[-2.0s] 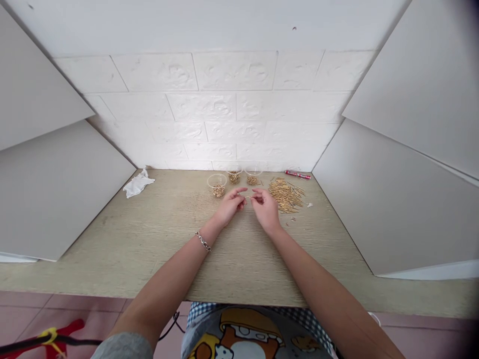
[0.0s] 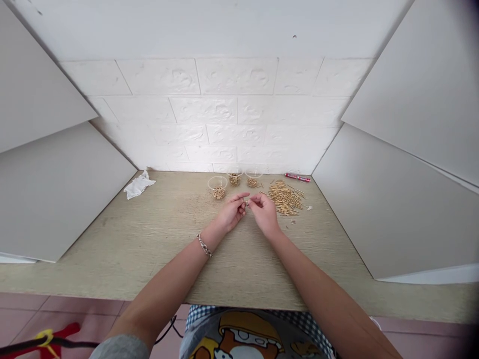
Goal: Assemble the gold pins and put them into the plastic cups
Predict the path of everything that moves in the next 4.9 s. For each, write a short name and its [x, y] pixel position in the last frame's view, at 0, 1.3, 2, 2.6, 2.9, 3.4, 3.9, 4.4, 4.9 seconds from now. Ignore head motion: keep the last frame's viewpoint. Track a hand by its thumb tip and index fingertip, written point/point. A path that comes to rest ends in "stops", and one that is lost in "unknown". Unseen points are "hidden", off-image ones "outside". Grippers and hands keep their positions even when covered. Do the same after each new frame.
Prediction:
left hand: [246, 202]/[249, 195] [245, 199]/[250, 196] [245, 200]/[250, 198] [245, 198]/[249, 198] [245, 198]/[250, 197] [243, 198]/[246, 193] [247, 204]/[252, 195] [248, 203]/[251, 195] [248, 203]/[252, 206]
right hand: [250, 201]/[250, 200] [252, 203]/[251, 206] [251, 204]/[251, 205] [249, 203]/[251, 204] [249, 202]/[251, 202] [254, 197]/[251, 195] [247, 206]/[243, 208] [249, 208]/[247, 211] [250, 207]/[248, 212]

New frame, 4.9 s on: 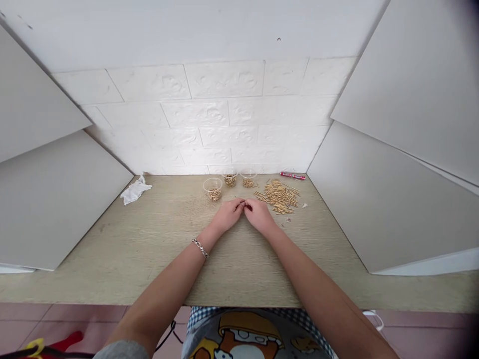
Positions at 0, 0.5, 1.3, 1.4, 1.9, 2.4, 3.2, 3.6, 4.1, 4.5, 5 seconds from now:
left hand: [244, 204]/[248, 206] [249, 207]/[249, 194] [249, 208]/[248, 196] [245, 204]/[246, 198] [241, 205]/[241, 206] [241, 206]/[242, 208] stops

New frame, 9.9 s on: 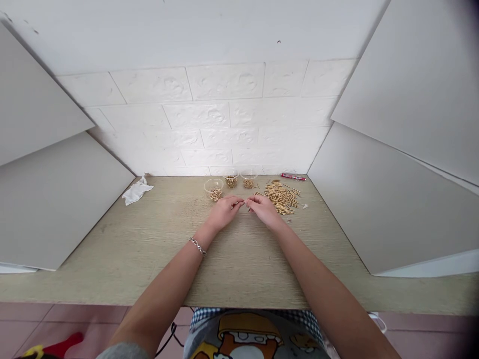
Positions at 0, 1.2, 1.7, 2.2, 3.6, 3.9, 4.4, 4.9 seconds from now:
right hand: [246, 202]/[245, 204] [246, 198]/[250, 211] [246, 199]/[245, 199] [247, 198]/[249, 206] [248, 197]/[249, 207] [248, 197]/[248, 199] [252, 193]/[250, 206] [248, 198]/[246, 201]

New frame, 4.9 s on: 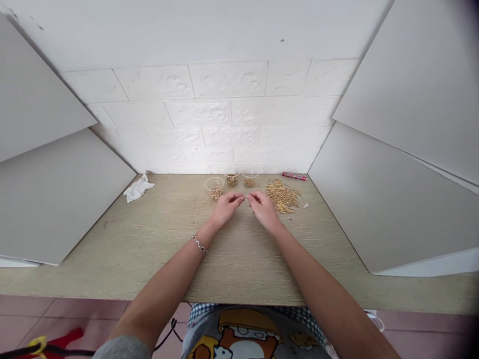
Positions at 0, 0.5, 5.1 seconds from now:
right hand: [249, 197]/[247, 200] [250, 196]/[248, 201] [275, 294]/[272, 296]

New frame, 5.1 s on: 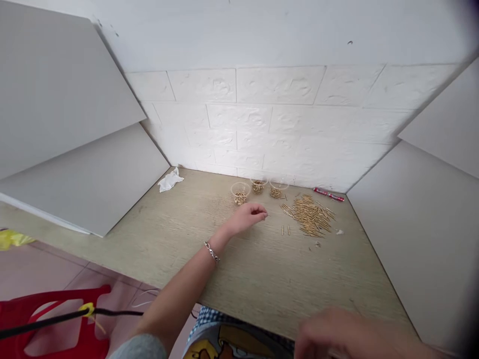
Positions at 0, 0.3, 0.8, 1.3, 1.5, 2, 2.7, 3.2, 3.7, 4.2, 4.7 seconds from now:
right hand: [298, 330]/[293, 330] [273, 213]/[269, 206] [271, 218]/[266, 216] [276, 216]/[272, 217] [275, 218]/[271, 219] [281, 212]/[279, 222] [270, 221]/[264, 221] [273, 219]/[267, 221] [276, 216]/[277, 227] [278, 216]/[274, 214] [278, 218]/[272, 216]

